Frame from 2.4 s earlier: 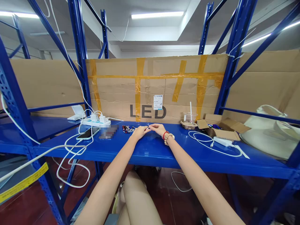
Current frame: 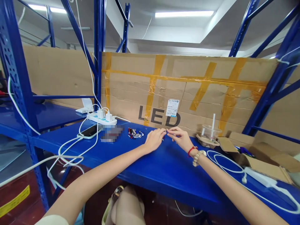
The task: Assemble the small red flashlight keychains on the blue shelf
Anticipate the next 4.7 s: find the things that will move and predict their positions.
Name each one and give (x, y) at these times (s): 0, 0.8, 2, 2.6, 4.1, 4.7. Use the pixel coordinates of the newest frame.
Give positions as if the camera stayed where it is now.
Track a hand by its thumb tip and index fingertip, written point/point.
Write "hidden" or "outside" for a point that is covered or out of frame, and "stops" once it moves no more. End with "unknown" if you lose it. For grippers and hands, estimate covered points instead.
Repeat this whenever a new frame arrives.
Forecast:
red flashlight keychain body: (164, 132) (153, 135) (152, 137) (151, 136) (151, 137) (148, 132)
left hand: (165, 132)/(166, 133) (154, 136)/(154, 140) (155, 137)/(156, 138) (154, 136)/(156, 137) (153, 138)/(153, 139) (149, 132)/(150, 133)
right hand: (167, 134)/(165, 132) (155, 135)/(156, 136) (156, 136)/(157, 139) (155, 134)/(158, 140) (154, 137)/(155, 140) (151, 130)/(152, 135)

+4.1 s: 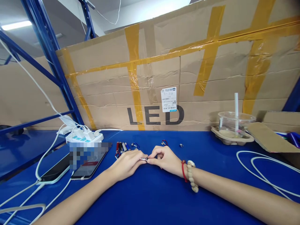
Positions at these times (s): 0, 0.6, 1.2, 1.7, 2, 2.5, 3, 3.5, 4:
red flashlight keychain body: (142, 159) (137, 152) (136, 155) (137, 150) (139, 151) (137, 159) (134, 160) (135, 159) (135, 156)
small metal flashlight end cap: (147, 159) (139, 152) (140, 154) (141, 149) (141, 150) (142, 157) (141, 157) (143, 155) (142, 152)
left hand: (144, 161)/(147, 160) (137, 153)/(141, 152) (138, 155)/(140, 158) (138, 150)/(143, 151) (139, 150)/(141, 156) (142, 158)/(143, 162) (143, 158)/(142, 161) (142, 158)/(143, 159) (141, 154)/(144, 155)
right hand: (145, 161)/(149, 162) (137, 151)/(144, 154) (138, 154)/(146, 157) (140, 150)/(147, 156) (141, 152)/(142, 150) (140, 160)/(150, 159) (140, 157)/(149, 155) (140, 155)/(147, 154) (141, 151)/(142, 151)

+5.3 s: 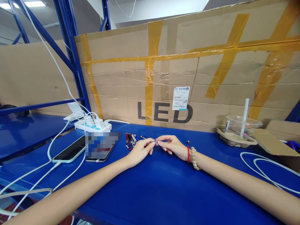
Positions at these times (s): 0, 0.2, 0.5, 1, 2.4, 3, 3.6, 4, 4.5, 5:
left hand: (156, 142)/(157, 147) (156, 142)/(158, 147) (156, 145)/(155, 150) (157, 149)/(155, 151) (157, 148)/(156, 149) (156, 146)/(157, 148) (155, 143)/(156, 148) stops
right hand: (157, 143)/(155, 141) (157, 145)/(155, 141) (157, 147)/(157, 146) (155, 147)/(160, 150) (155, 144)/(160, 148) (155, 144)/(158, 145) (156, 148)/(154, 143) (156, 147)/(153, 142) (156, 144)/(155, 142) (155, 144)/(156, 143)

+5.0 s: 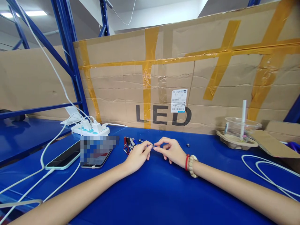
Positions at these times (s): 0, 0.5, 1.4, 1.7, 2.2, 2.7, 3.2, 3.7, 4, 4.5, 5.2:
left hand: (152, 145)/(154, 150) (153, 145)/(155, 150) (154, 147)/(155, 146) (156, 147)/(156, 148) (155, 149)/(155, 152) (155, 151)/(157, 149) (154, 147)/(156, 150) (154, 147)/(154, 153) (154, 149)/(153, 153) (154, 147)/(153, 153) (152, 150)/(151, 153)
right hand: (154, 147)/(155, 147) (153, 149)/(154, 147) (157, 142)/(156, 144) (156, 144)/(155, 145) (156, 147)/(157, 149) (154, 150)/(158, 152) (154, 148)/(156, 149) (156, 147)/(154, 147) (155, 148)/(156, 148) (155, 147)/(152, 145) (155, 150)/(156, 152)

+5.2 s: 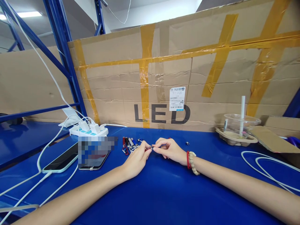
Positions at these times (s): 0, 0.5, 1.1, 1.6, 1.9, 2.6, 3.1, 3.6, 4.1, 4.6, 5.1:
left hand: (150, 149)/(149, 152) (153, 152)/(150, 156) (152, 149)/(155, 149) (151, 146)/(153, 150) (151, 146)/(153, 150) (152, 148)/(154, 151) (153, 152)/(150, 157) (154, 153)/(150, 156) (155, 152)/(154, 153) (156, 151)/(155, 155) (157, 148)/(156, 154)
right hand: (153, 150)/(155, 151) (154, 150)/(160, 155) (152, 147)/(158, 152) (154, 147)/(152, 145) (154, 145)/(152, 145) (154, 147)/(157, 149) (154, 153)/(159, 154) (153, 151)/(161, 153) (152, 150)/(160, 153) (153, 147)/(159, 152) (155, 143)/(158, 149)

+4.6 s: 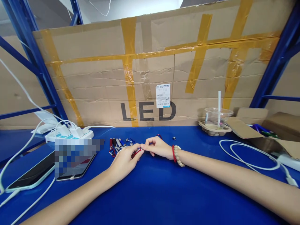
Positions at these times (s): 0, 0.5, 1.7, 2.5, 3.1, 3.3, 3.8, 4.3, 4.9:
left hand: (143, 150)/(143, 154) (144, 147)/(144, 153) (140, 146)/(138, 154) (140, 145)/(139, 153) (139, 146)/(143, 147) (140, 148)/(144, 150) stops
right hand: (140, 146)/(147, 151) (141, 142)/(145, 148) (141, 144)/(139, 141) (141, 144)/(139, 142) (141, 145)/(142, 145) (141, 148)/(144, 149) (141, 152)/(147, 152) (140, 149)/(145, 149) (140, 147)/(145, 149)

